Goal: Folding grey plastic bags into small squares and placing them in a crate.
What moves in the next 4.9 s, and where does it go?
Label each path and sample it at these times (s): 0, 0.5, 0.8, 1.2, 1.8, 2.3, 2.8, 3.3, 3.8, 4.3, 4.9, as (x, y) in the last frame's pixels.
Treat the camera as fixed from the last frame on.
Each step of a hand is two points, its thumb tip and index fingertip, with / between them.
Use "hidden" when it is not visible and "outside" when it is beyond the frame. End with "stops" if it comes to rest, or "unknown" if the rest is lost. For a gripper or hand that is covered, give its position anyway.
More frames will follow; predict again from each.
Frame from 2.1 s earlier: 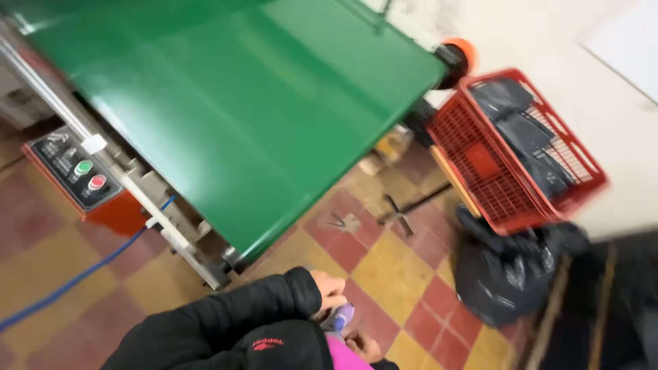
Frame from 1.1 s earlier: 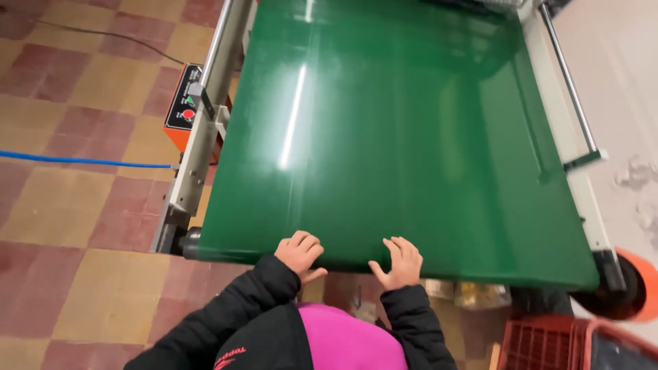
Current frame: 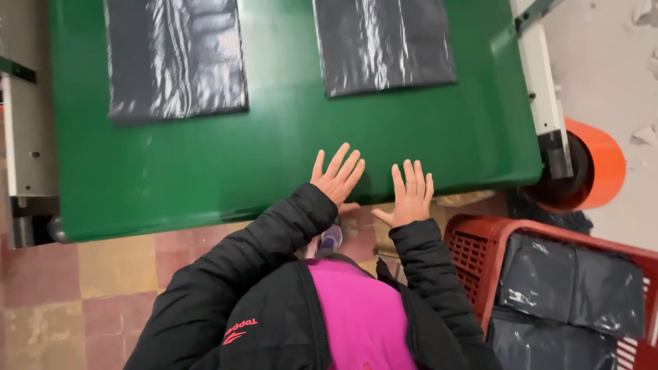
grey plastic bag: (385, 41) (380, 114) (359, 132) (363, 108) (365, 99) (365, 140) (366, 139) (388, 143) (394, 138) (390, 131) (398, 137)
left hand: (356, 205)/(361, 161) (351, 215)/(352, 212) (326, 190)/(325, 181) (313, 100)/(310, 101) (371, 129)/(372, 108) (311, 119)/(319, 118) (321, 172)/(322, 163) (371, 121)/(367, 135) (376, 124)/(364, 120) (337, 136)/(330, 127) (164, 231)/(152, 223)
right hand: (374, 211)/(396, 167) (428, 221)/(428, 193) (450, 176)/(453, 164) (408, 53)/(410, 44) (398, 70)/(403, 52) (408, 164)/(404, 157) (376, 176)/(375, 158) (397, 169)/(391, 173) (396, 142)/(406, 143) (354, 144)/(368, 107) (280, 235)/(277, 229)

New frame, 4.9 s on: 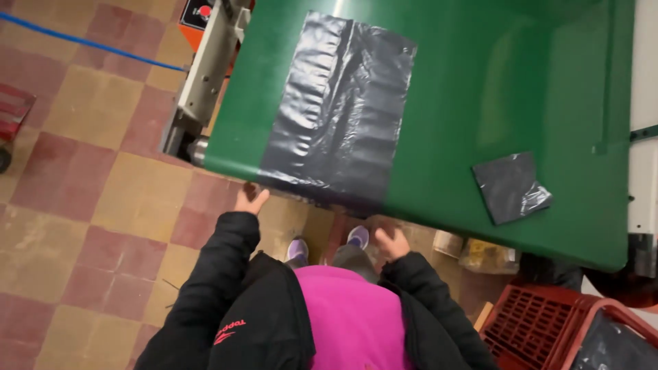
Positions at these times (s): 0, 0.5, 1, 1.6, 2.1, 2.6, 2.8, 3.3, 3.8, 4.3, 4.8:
grey plastic bag: (342, 111) (335, 138) (349, 93) (343, 92) (342, 117) (347, 114) (365, 129) (375, 132) (529, 174) (506, 182) (535, 201)
left hand: (268, 188)/(253, 176) (266, 193)/(258, 186) (311, 50)/(309, 46) (365, 78)/(365, 63) (273, 72)/(302, 84) (302, 145)/(300, 141) (348, 119)/(344, 132) (373, 101)/(361, 91) (537, 144)/(524, 135) (528, 160)/(517, 149) (570, 204)/(587, 192)
right hand: (378, 230)/(371, 224) (390, 226)/(397, 237) (422, 56)/(409, 71) (387, 49)/(395, 29) (380, 129)/(376, 120) (331, 145)/(326, 121) (347, 162)/(344, 151) (382, 148)/(379, 149) (559, 183)/(587, 190) (540, 196)/(558, 200) (600, 227)/outside

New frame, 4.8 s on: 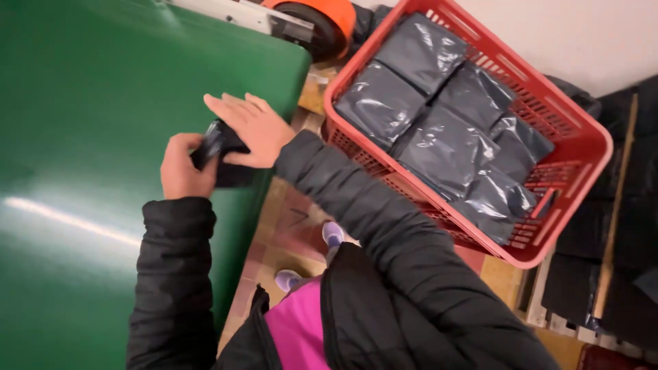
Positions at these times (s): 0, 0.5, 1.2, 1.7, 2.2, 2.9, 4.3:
grey plastic bag: (224, 154) (509, 82) hidden hidden hidden hidden hidden
grey plastic bag: hidden hidden outside outside outside (53, 342) outside
left hand: (213, 152)/(196, 140) (253, 192)/(240, 185) (185, 316)/(186, 322) outside outside outside outside
right hand: (230, 151)/(217, 93) (516, 101)/(517, 94) (307, 138)/(290, 111) outside (199, 349)/(175, 360) outside (108, 336)/(90, 348)

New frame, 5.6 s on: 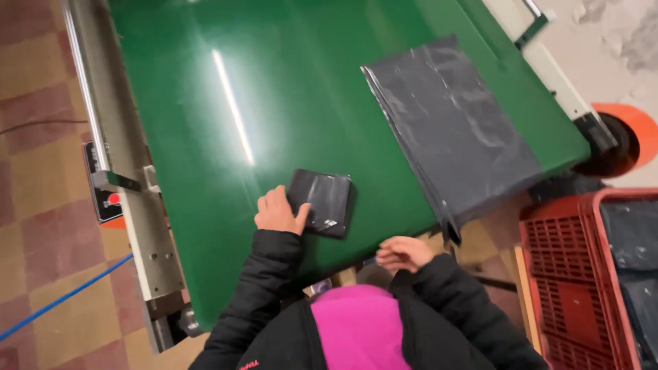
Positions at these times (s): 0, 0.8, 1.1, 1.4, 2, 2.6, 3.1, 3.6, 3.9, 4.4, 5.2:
grey plastic bag: (452, 132) (440, 143) (463, 132) (438, 137) (462, 158) (463, 134) (412, 111) (416, 108) (419, 123) (440, 121) (459, 138)
left hand: (314, 205)/(293, 193) (455, 218)/(462, 210) (465, 144)/(463, 134) (462, 203)/(471, 199) (465, 233)/(473, 222) (476, 196)/(487, 182) (369, 86)/(362, 88) (415, 94)/(408, 88) (350, 104)/(382, 103) (423, 157)/(420, 136) (450, 124)/(435, 125)
right hand: (395, 243)/(384, 241) (469, 230)/(469, 225) (482, 235)/(488, 237) (473, 223)/(457, 216) (492, 243)/(498, 231) (525, 208)/(534, 197) (466, 86)/(475, 71) (427, 68)/(424, 51) (460, 82)/(458, 74) (477, 125)/(471, 119) (477, 152)/(471, 151)

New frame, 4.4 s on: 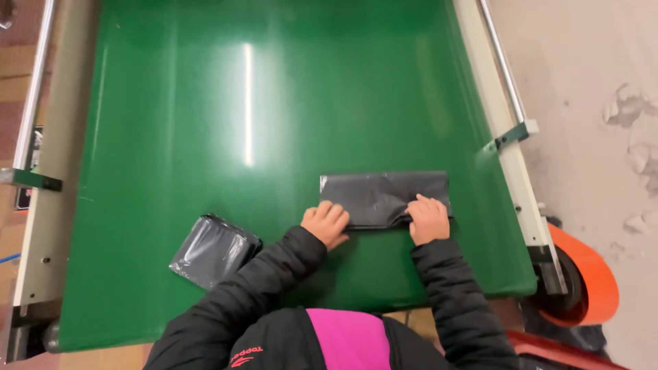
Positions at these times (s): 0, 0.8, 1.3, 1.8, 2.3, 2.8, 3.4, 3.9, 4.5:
grey plastic bag: (383, 198) (411, 216) (337, 233) (230, 245) (318, 341) outside hidden hidden hidden
grey plastic bag: hidden hidden hidden hidden hidden hidden (166, 184) (162, 276) (209, 220)
left hand: (343, 235)/(343, 214) (393, 204)/(381, 199) (312, 242)/(305, 233) (218, 235)/(200, 226) (302, 323)/(309, 308) (336, 324)/(341, 304) (204, 334)/(179, 307) outside/(133, 364) (148, 195)/(143, 193)
right hand: (413, 218)/(407, 210) (420, 240)/(415, 236) (344, 244)/(349, 226) (233, 255)/(252, 240) (336, 352)/(352, 318) outside (296, 339)/(311, 293) (230, 369)/(217, 358) (239, 177)/(245, 167)

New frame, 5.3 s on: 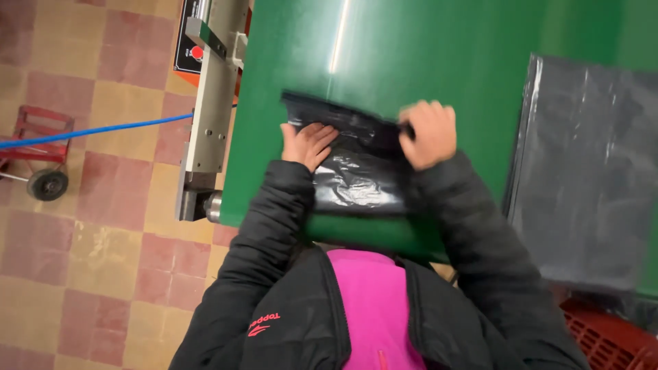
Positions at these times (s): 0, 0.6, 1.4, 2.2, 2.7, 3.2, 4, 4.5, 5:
grey plastic bag: (352, 154) (340, 205) (401, 202) (418, 196) stops
grey plastic bag: (588, 173) (588, 173) (588, 173) (565, 199) (555, 177) (528, 168) (526, 186) (544, 209) (548, 213)
left hand: (291, 123)/(321, 122) (297, 220)/(294, 203) (378, 173)/(362, 168) (522, 289)/(537, 291) (558, 174)/(552, 174) (499, 129)/(491, 125) (498, 150)/(513, 154) (504, 220)/(513, 201) (568, 203)/(545, 219)
right hand: (404, 132)/(401, 119) (378, 225)/(374, 217) (399, 223)/(396, 206) (529, 311)/(521, 286) (651, 231)/outside (617, 173)/(637, 172) (643, 189)/(657, 186) (592, 259)/(598, 246) (529, 252)/(527, 241)

